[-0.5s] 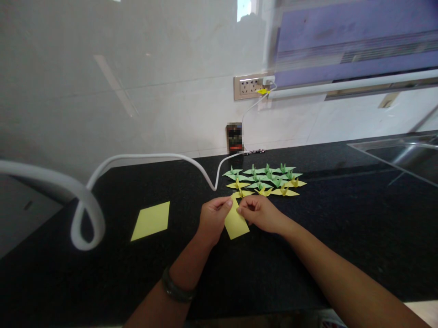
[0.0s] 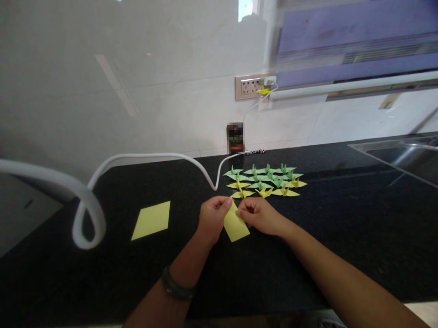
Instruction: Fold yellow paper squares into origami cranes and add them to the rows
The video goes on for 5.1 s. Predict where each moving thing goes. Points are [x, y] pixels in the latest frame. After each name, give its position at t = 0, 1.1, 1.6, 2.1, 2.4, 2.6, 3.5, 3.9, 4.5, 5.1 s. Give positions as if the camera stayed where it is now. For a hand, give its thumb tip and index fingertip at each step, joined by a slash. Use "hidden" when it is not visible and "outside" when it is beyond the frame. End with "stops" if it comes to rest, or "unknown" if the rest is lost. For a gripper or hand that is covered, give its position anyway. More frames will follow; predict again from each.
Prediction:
folded yellow origami paper: [235, 224] [236, 213] [234, 199] [239, 205] [236, 209] [232, 211] [229, 212] stops
right hand: [238, 212]/[242, 218] [243, 197]/[244, 200] [238, 213]/[233, 212] [245, 194]/[242, 194] [243, 200]/[238, 195] [243, 206]/[232, 198] [243, 214]/[230, 209] [244, 214]/[231, 210] [244, 215]/[231, 212] [243, 212]/[233, 209]

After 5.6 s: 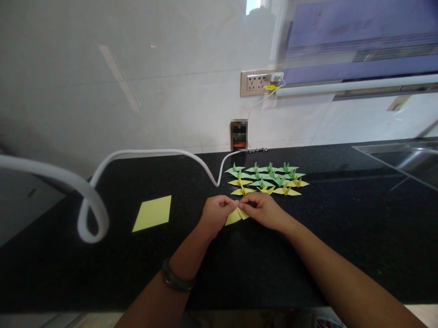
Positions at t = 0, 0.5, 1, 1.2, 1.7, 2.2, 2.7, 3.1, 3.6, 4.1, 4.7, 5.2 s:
folded yellow origami paper: [236, 214] [232, 208] [234, 209] [236, 208] [234, 203] [233, 204] [232, 204] [230, 208] [240, 212] stops
left hand: [241, 204]/[238, 207] [233, 197]/[230, 202] [234, 197]/[233, 201] [237, 199]/[237, 201] [234, 196]/[234, 196] [234, 198]/[236, 196] [233, 197]/[234, 195] [234, 197]/[234, 198] [242, 205]/[237, 205] [244, 209]/[240, 208] [241, 205]/[238, 205] [242, 206]/[238, 205]
right hand: [242, 206]/[240, 210] [253, 205]/[251, 210] [244, 199]/[243, 205] [244, 198]/[243, 205] [245, 205]/[236, 193] [247, 204]/[235, 200] [247, 205]/[234, 202] [244, 209]/[233, 206] [243, 203]/[244, 209] [245, 209]/[248, 212] [247, 208]/[246, 210] [248, 211]/[250, 211]

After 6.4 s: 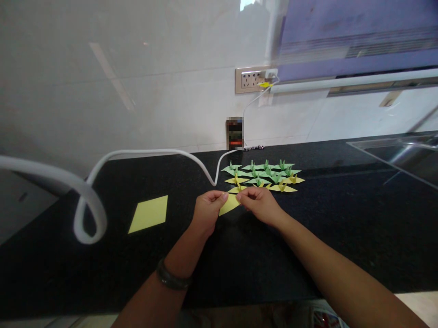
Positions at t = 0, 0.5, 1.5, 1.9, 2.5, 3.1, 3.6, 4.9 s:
folded yellow origami paper: [230, 203] [231, 201] [236, 196] [238, 190] [229, 202] [229, 201] [241, 201] [238, 197]
left hand: [229, 195]/[229, 196] [229, 194]/[229, 195] [234, 196]/[232, 199] [235, 197]/[233, 212] [226, 191]/[232, 196] [226, 193]/[231, 196] [231, 195]/[236, 195] [230, 193]/[232, 201]
right hand: [239, 197]/[239, 203] [240, 195]/[240, 199] [236, 197]/[235, 200] [241, 191]/[242, 195] [237, 199]/[236, 201] [233, 207]/[232, 203] unknown

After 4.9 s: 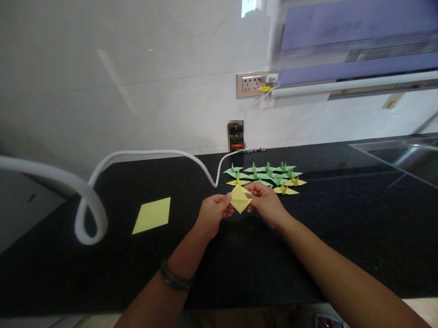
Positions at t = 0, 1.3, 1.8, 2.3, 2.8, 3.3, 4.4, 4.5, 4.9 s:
folded yellow origami paper: [240, 199] [238, 195] [238, 197] [239, 197] [239, 200] [239, 203] [235, 189] stops
left hand: [231, 195]/[234, 203] [243, 203]/[242, 207] [243, 204]/[241, 208] [243, 204]/[240, 211] [241, 203]/[236, 214] [236, 199]/[230, 214] [239, 201]/[240, 209] stops
right hand: [243, 195]/[242, 192] [240, 197]/[237, 196] [244, 192]/[242, 200] [245, 192]/[244, 201] [243, 194]/[243, 203] [242, 196]/[243, 206] [240, 198]/[240, 199] [239, 198]/[239, 199] [250, 188]/[251, 194]

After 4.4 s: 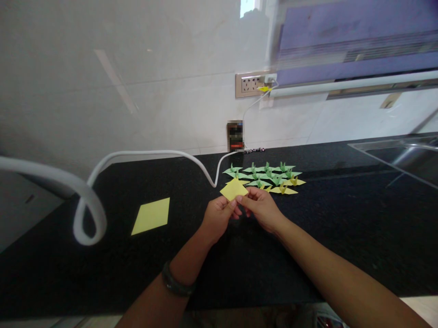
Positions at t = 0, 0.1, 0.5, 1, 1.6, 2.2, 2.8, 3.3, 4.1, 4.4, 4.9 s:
folded yellow origami paper: [234, 190] [235, 189] [235, 190] [245, 200] [239, 201] [236, 193] [235, 192] [234, 201] stops
left hand: [238, 201]/[240, 209] [240, 202]/[241, 209] [240, 202]/[242, 208] [246, 212]/[248, 219] [237, 201]/[238, 205] [242, 204]/[242, 209] [240, 202]/[242, 207] [231, 196]/[231, 194] [232, 196]/[231, 195] [230, 196]/[233, 194] [229, 195]/[234, 194]
right hand: [239, 198]/[239, 199] [238, 198]/[238, 199] [249, 188]/[250, 194] [245, 193]/[245, 195] [240, 198]/[243, 203] [243, 194]/[243, 187] [242, 195]/[245, 185] [241, 199]/[239, 195] [240, 198]/[240, 197] [241, 197]/[236, 195] [242, 202]/[232, 192]

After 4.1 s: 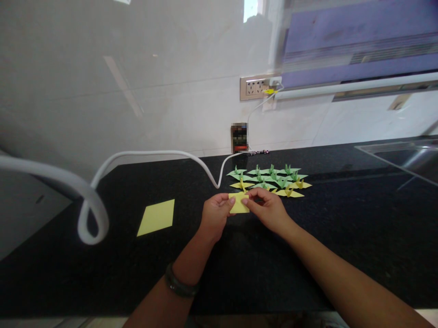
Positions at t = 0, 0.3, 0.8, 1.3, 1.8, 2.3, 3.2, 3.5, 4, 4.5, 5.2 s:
left hand: [237, 198]/[236, 198] [235, 198]/[238, 196] [234, 197]/[239, 196] [233, 196]/[238, 197] [232, 196]/[236, 197] [233, 197]/[235, 200] [234, 199]/[236, 201] [231, 195]/[233, 197] [245, 206]/[242, 210] [236, 198]/[240, 199] [236, 199]/[241, 200]
right hand: [245, 201]/[245, 199] [246, 199]/[241, 197] [247, 204]/[237, 194] [248, 209]/[235, 202] [246, 210]/[235, 203] [243, 214]/[232, 203] [239, 207]/[246, 212] [242, 205]/[243, 208] [244, 203]/[239, 201] [249, 203]/[244, 187] [247, 207]/[241, 205]

